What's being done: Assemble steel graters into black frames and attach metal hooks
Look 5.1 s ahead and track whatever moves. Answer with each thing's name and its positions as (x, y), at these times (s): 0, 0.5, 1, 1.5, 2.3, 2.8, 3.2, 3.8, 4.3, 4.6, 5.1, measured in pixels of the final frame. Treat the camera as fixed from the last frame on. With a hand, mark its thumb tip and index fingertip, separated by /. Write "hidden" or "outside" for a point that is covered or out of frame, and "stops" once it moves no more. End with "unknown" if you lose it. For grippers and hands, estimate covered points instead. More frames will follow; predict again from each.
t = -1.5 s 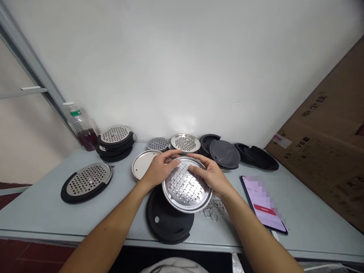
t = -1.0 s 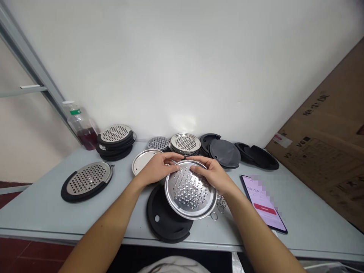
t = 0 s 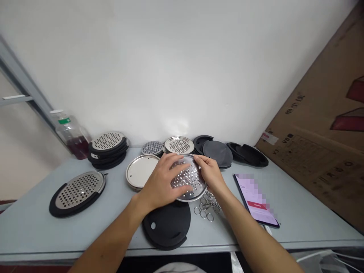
small spiked steel grater disc: (186, 179) (187, 173) (143, 164) (152, 144) (153, 146) stops
plain round steel tray: (190, 180) (189, 175) (192, 203) (190, 153) (179, 145) stops
round black plastic frame: (167, 224) (167, 224) (167, 224) (167, 224) (167, 219) (163, 220) (158, 221) (183, 203) (169, 207) (169, 208) (165, 208)
metal snap hook: hidden hidden hidden (184, 191) (184, 191) (171, 198) (174, 186) (186, 175) (180, 177) (179, 175) (175, 176)
left hand: (189, 183)/(190, 162) (190, 189)/(195, 164) (150, 171)/(149, 153) (157, 150)/(151, 137) (152, 249)/(160, 240) unknown
right hand: (194, 156)/(188, 157) (199, 155)/(193, 152) (186, 169)/(189, 177) (199, 149)/(201, 151) (181, 174)/(178, 172) (171, 208)/(158, 199) (181, 179)/(176, 179) (188, 174)/(186, 175) (181, 176)/(178, 176) (182, 179)/(174, 175) (179, 179)/(176, 178)

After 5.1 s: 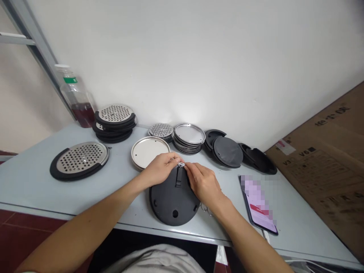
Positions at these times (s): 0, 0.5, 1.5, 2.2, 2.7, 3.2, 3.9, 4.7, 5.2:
round black plastic frame: (175, 196) (183, 188) (188, 188) (188, 187) (238, 139) (266, 151) (265, 155) stops
left hand: (182, 158)/(185, 164) (187, 161)/(185, 161) (180, 159)/(184, 159) (178, 156)/(182, 157) (226, 107)/(220, 113) (258, 154)/(254, 156) (193, 168)/(192, 158) (189, 165)/(186, 160) (189, 170)/(191, 167)
right hand: (188, 169)/(183, 166) (192, 163)/(187, 159) (193, 161)/(189, 161) (190, 161)/(184, 161) (208, 147)/(201, 149) (195, 154)/(190, 154) (187, 169)/(186, 162) (188, 170)/(182, 156) (189, 170)/(183, 157)

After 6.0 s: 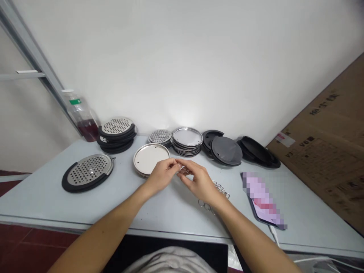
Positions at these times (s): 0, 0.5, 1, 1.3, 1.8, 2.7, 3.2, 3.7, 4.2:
metal snap hook: (181, 167) (180, 164) (182, 160) (184, 165) (182, 166) (184, 162) (184, 159) (191, 165) (194, 178)
left hand: (181, 164)/(181, 171) (179, 160)/(177, 169) (178, 156)/(176, 163) (185, 166)/(183, 167) (182, 160)/(183, 167) (183, 164)/(187, 163) (182, 162)/(182, 159) (190, 172)/(191, 170) (175, 160)/(175, 160)
right hand: (182, 175)/(175, 160) (185, 170)/(177, 165) (192, 159)/(186, 151) (190, 166)/(184, 157) (187, 169)/(182, 166) (191, 167)/(184, 161) (190, 167)/(184, 157) (197, 156)/(192, 154) (197, 177)/(198, 179)

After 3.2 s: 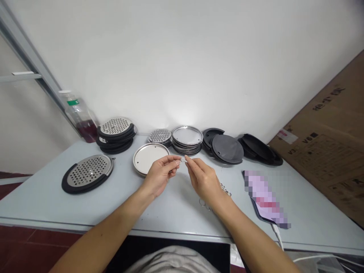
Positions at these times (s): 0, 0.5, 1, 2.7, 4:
metal snap hook: (184, 159) (191, 164) (194, 177) hidden hidden
round black plastic frame: (88, 178) (88, 178) (88, 178) (131, 214) (105, 187)
perforated steel grater lid: (89, 171) (89, 171) (89, 171) (145, 207) (221, 176)
left hand: (181, 162)/(181, 159) (190, 171)/(191, 169) (174, 160)/(174, 160) (128, 185)/(120, 174) (220, 176)/(216, 151)
right hand: (190, 167)/(184, 157) (196, 155)/(191, 153) (197, 176)/(198, 178) (171, 206)/(165, 176) unknown

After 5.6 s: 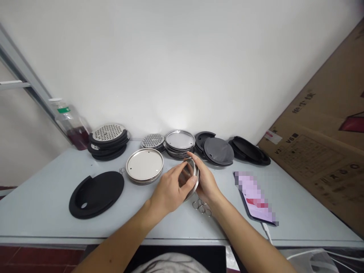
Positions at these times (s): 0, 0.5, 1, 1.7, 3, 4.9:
round black plastic frame: (97, 195) (97, 195) (97, 195) (97, 195) (97, 195) (120, 223)
perforated steel grater lid: (193, 179) (190, 178) (194, 181) (190, 184) (181, 176) (181, 138)
steel tray with gold inside: (189, 179) (170, 170) (188, 178) (156, 174) (142, 163) (142, 163)
small spiked steel grater disc: hidden (185, 179) (186, 181) (187, 184) (179, 178) (154, 139)
metal snap hook: (122, 171) (122, 171) (122, 171) hidden hidden (158, 248)
left hand: (194, 177)/(192, 163) (163, 154)/(172, 151) (182, 169)/(175, 151) (142, 145)/(144, 145) (185, 193)/(183, 169) (120, 191)/(127, 178)
right hand: (193, 155)/(189, 152) (197, 154)/(194, 150) (197, 158)/(194, 155) (197, 161)/(192, 158) (191, 159)/(187, 157) (165, 207)/(153, 180)

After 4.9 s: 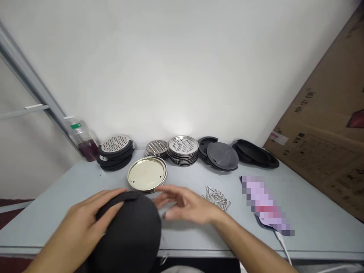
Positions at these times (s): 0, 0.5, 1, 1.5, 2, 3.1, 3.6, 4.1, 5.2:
round black plastic frame: (127, 234) (154, 223) (184, 190) (181, 197) (175, 210) (176, 206) (172, 206) (170, 219) (177, 210)
metal snap hook: (164, 259) (180, 205) (192, 169) (185, 172) (186, 178) (184, 177) (186, 180) (185, 190) (186, 177)
left hand: (126, 201)/(132, 188) (146, 188)/(156, 174) (191, 169)/(198, 166) (182, 176)/(190, 170) (184, 178)/(187, 183) (180, 185)/(187, 179) (178, 186)/(180, 182) (180, 194)/(181, 191) (180, 183)/(180, 187)
right hand: (169, 215)/(157, 189) (192, 209)/(187, 212) (195, 167)/(193, 166) (191, 174)/(186, 171) (189, 180)/(183, 178) (190, 183)/(184, 177) (188, 178)/(184, 181) (184, 184)/(186, 190) (185, 185)/(183, 185)

